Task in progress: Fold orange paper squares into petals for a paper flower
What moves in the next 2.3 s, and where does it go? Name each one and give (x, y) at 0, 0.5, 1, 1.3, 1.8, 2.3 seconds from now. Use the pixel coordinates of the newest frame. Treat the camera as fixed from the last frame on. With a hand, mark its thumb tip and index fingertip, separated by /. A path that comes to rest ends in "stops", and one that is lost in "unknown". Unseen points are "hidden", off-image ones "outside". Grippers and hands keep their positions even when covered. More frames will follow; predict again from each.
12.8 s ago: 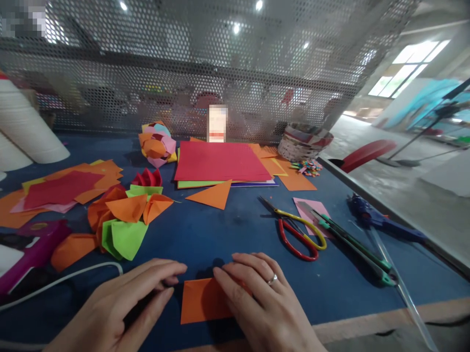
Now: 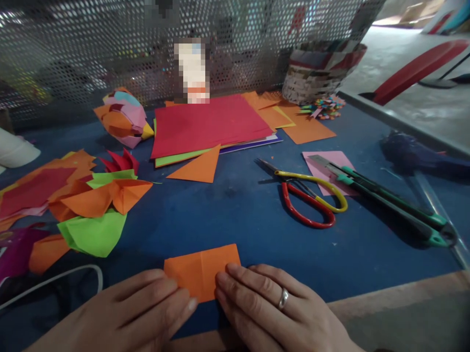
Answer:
folded orange paper square: (203, 275) (200, 278) (189, 291) (191, 288) (178, 320) outside
right hand: (237, 309)/(215, 295) (238, 317)/(215, 297) (201, 294)/(189, 252) (207, 286)/(178, 265) (201, 342)/(163, 313) outside

